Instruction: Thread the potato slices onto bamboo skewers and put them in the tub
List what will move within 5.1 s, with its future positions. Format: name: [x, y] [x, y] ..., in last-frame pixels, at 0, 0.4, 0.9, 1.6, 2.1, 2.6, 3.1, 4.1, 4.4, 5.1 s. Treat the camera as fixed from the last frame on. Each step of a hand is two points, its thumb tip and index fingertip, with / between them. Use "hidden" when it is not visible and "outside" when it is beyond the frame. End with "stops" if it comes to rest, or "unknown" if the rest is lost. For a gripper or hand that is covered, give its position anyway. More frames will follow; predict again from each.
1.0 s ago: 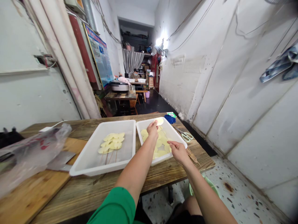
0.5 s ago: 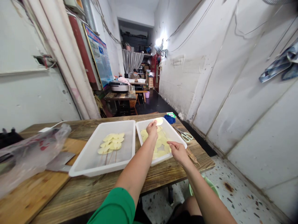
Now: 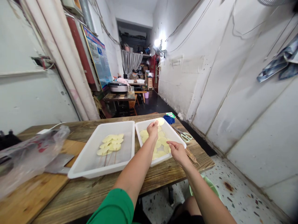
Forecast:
bamboo skewer: [163, 135] [165, 136] [165, 137] [165, 137] [166, 130] [169, 127] [170, 127] [167, 138] stops
potato slice: [160, 122] [162, 124] [162, 125] [162, 126] [168, 129] [170, 130] [171, 130] [171, 144] stops
left hand: [157, 120]/[158, 123] [160, 123]/[159, 125] [159, 124]/[158, 123] [161, 125]/[159, 125] [165, 127]/[164, 127] [159, 137]/[158, 136] [161, 127]/[159, 128] [163, 125]/[161, 122] [161, 125]/[160, 123] [162, 125]/[161, 124]
right hand: [170, 144]/[166, 142] [170, 144]/[166, 142] [171, 146]/[168, 143] [171, 146]/[168, 144] [168, 135]/[166, 138] [170, 136]/[167, 137] [171, 136]/[169, 138] [172, 149]/[171, 153] stops

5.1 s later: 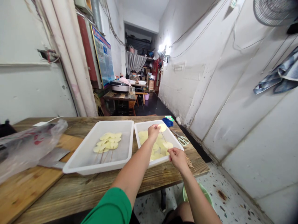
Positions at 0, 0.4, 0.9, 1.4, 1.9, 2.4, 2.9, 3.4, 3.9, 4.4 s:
bamboo skewer: [164, 139] [164, 139] [163, 138] [163, 138] [163, 138] [162, 137] [162, 137] [164, 136] [162, 134] [161, 136]
potato slice: [168, 145] [167, 144] [166, 142] [166, 143] [166, 143] [166, 143] [166, 142] [166, 138] [162, 136] [162, 137]
left hand: [160, 127]/[160, 126] [161, 127]/[160, 126] [158, 125]/[158, 126] [157, 125]/[157, 126] [157, 124]/[156, 125] [157, 126]/[156, 126] [159, 126]/[157, 127] [160, 128]/[159, 128] [159, 122]/[161, 124] [155, 122]/[160, 124]
right hand: [169, 150]/[168, 155] [168, 149]/[167, 155] [168, 148]/[165, 153] [168, 149]/[165, 153] [167, 149]/[164, 152] [167, 149]/[164, 152] [167, 148]/[165, 151] [168, 144]/[165, 149] [165, 142]/[162, 146] [164, 144]/[161, 148]

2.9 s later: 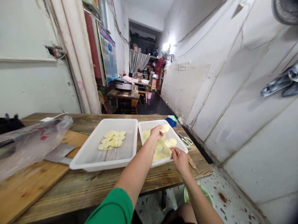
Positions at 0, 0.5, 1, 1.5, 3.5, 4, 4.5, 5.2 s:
potato slice: [171, 142] [171, 138] [167, 136] [166, 137] [171, 138] [169, 139] [166, 139] [167, 139]
potato slice: [165, 128] [168, 130] [164, 127] [163, 129] [171, 131] [168, 133] [163, 133] [163, 132]
left hand: [163, 126]/[161, 126] [165, 128]/[164, 128] [163, 122]/[166, 124] [159, 121]/[164, 124] unknown
right hand: [172, 149]/[169, 151] [172, 144]/[170, 149] [169, 142]/[166, 147] [169, 144]/[166, 148] [173, 142]/[169, 145] [171, 143]/[168, 147] [169, 145]/[167, 149] [169, 145]/[167, 150]

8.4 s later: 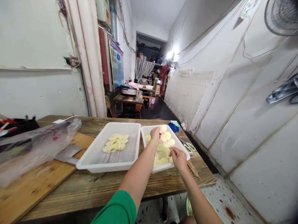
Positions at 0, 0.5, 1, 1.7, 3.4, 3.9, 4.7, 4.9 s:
bamboo skewer: [166, 139] [167, 139] [166, 138] [167, 138] [165, 129] [119, 140] hidden hidden
potato slice: [169, 142] [170, 143] [169, 143] [169, 143] [166, 130] [119, 139] hidden hidden
potato slice: [166, 136] [167, 136] [165, 136] [166, 136] [164, 123] [114, 138] hidden hidden
potato slice: [163, 129] [164, 130] [162, 129] [164, 130] [162, 116] [109, 136] hidden hidden
left hand: [161, 128]/[160, 129] [162, 129]/[161, 130] [158, 121]/[165, 123] [161, 123]/[166, 125] [158, 128]/[161, 129] unknown
right hand: [171, 149]/[168, 151] [171, 148]/[168, 152] [170, 149]/[167, 152] [171, 148]/[168, 153] [166, 140]/[165, 142] [127, 141]/[127, 143] [199, 158]/[197, 160] [190, 160]/[190, 162]

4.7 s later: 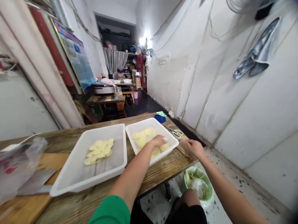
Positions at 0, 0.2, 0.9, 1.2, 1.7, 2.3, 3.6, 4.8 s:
bamboo skewer: hidden hidden [172, 129] [174, 124] [173, 136] [169, 139] [159, 135] [160, 135]
potato slice: hidden hidden hidden hidden hidden [160, 126] [152, 123] [155, 125]
left hand: [166, 143]/[165, 143] [166, 136]/[166, 140] [159, 136]/[160, 136] [160, 150]/[161, 141] [160, 154]/[161, 146] [161, 127]/[160, 128] [150, 122]/[151, 121] [153, 125]/[152, 125]
right hand: [186, 141]/[185, 143] [179, 145]/[179, 146] [178, 141]/[179, 143] [181, 137]/[182, 137] [184, 149]/[179, 145] [178, 149]/[177, 149] [166, 142]/[162, 141] [166, 144]/[162, 141]

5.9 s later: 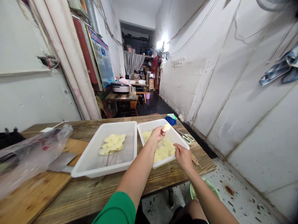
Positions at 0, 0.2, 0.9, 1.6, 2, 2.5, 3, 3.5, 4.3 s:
bamboo skewer: [170, 138] [170, 138] [174, 129] [173, 131] [168, 139] [168, 138] [168, 138] stops
potato slice: [167, 127] [167, 128] [176, 132] [175, 132] [172, 142] [171, 142] [171, 141] [171, 140] [172, 138]
potato slice: hidden hidden hidden hidden [162, 127] [163, 126] [167, 127] [165, 127] [167, 130]
left hand: [164, 128]/[163, 127] [165, 128]/[164, 128] [161, 142]/[161, 138] [162, 140]/[160, 137] [160, 126]/[159, 125] [161, 124]/[160, 123] [164, 125]/[165, 125] [162, 125]/[161, 126] [165, 128]/[165, 127]
right hand: [176, 147]/[173, 144] [176, 147]/[173, 144] [176, 139]/[173, 140] [176, 140]/[172, 141] [174, 148]/[172, 155] [173, 148]/[171, 154] [174, 148]/[170, 152] [174, 148]/[169, 149] [174, 145]/[170, 147]

